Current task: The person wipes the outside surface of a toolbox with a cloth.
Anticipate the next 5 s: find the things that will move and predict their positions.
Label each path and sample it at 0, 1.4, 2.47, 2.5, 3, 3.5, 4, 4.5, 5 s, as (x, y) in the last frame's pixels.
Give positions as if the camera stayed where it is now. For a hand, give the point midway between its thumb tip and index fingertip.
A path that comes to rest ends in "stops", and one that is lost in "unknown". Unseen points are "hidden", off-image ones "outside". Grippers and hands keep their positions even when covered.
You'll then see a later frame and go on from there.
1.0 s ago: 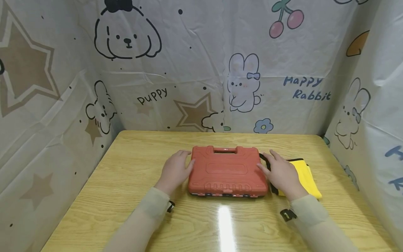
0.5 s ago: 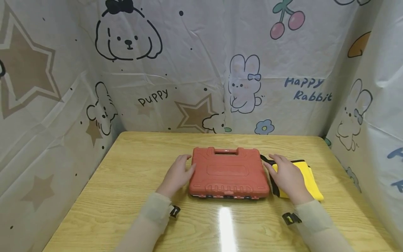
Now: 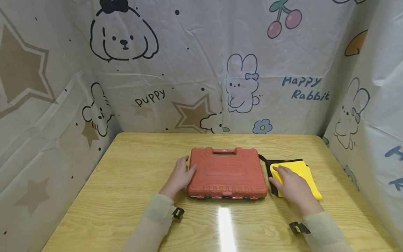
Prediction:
yellow cloth with black trim: (294, 178) (294, 178) (294, 174) (294, 173) (287, 166) (264, 149) (233, 140) (206, 144) (212, 147)
right hand: (265, 171) (270, 181) (277, 172) (277, 172) (281, 153) (258, 137) (228, 135) (203, 142) (193, 151)

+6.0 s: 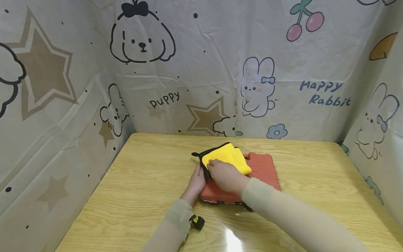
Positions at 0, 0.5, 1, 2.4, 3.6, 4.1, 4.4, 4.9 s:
yellow cloth with black trim: (226, 160) (228, 169) (231, 179) (234, 170) (238, 151) (239, 154) (240, 157) (242, 170)
right hand: (206, 170) (208, 179) (208, 190) (216, 179) (220, 154) (220, 158) (222, 164) (225, 181)

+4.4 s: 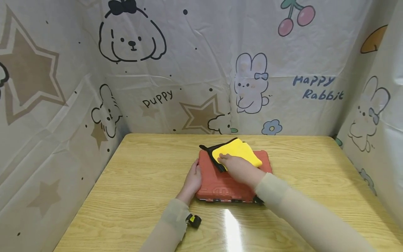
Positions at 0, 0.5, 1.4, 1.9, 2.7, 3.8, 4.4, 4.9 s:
yellow cloth with black trim: (236, 155) (238, 168) (244, 183) (245, 177) (245, 160) (247, 157) (252, 173) (256, 184)
right hand: (217, 162) (220, 179) (229, 195) (228, 187) (225, 167) (228, 164) (233, 183) (237, 193)

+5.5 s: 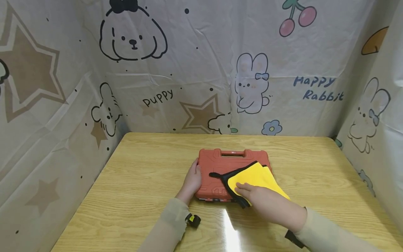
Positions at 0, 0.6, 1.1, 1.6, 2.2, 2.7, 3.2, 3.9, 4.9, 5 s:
yellow cloth with black trim: (256, 184) (259, 168) (259, 158) (261, 151) (264, 160) (267, 178) (270, 189) (270, 190) (267, 164) (267, 162)
right hand: (239, 192) (241, 175) (242, 163) (245, 155) (245, 163) (248, 185) (252, 197) (253, 197) (251, 169) (251, 167)

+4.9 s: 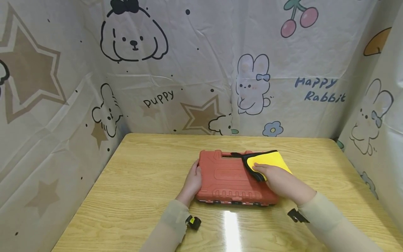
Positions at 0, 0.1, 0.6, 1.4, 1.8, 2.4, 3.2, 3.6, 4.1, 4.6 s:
yellow cloth with black trim: (268, 166) (268, 164) (266, 154) (270, 160) (275, 174) (280, 189) (282, 198) (288, 195) (284, 164) (249, 140)
right hand: (252, 171) (252, 169) (254, 159) (257, 164) (261, 179) (266, 195) (268, 204) (280, 188) (273, 147) (241, 126)

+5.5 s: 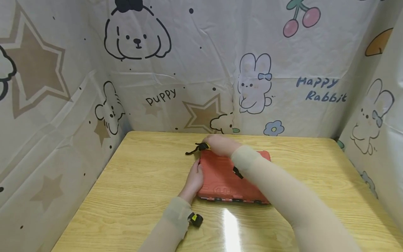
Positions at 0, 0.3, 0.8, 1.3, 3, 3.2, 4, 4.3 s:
yellow cloth with black trim: (209, 147) (210, 147) (215, 147) (220, 147) (246, 148) (248, 147) (263, 148) (266, 148)
right hand: (202, 143) (202, 145) (208, 145) (214, 147) (239, 147) (240, 147) (254, 147) (258, 147)

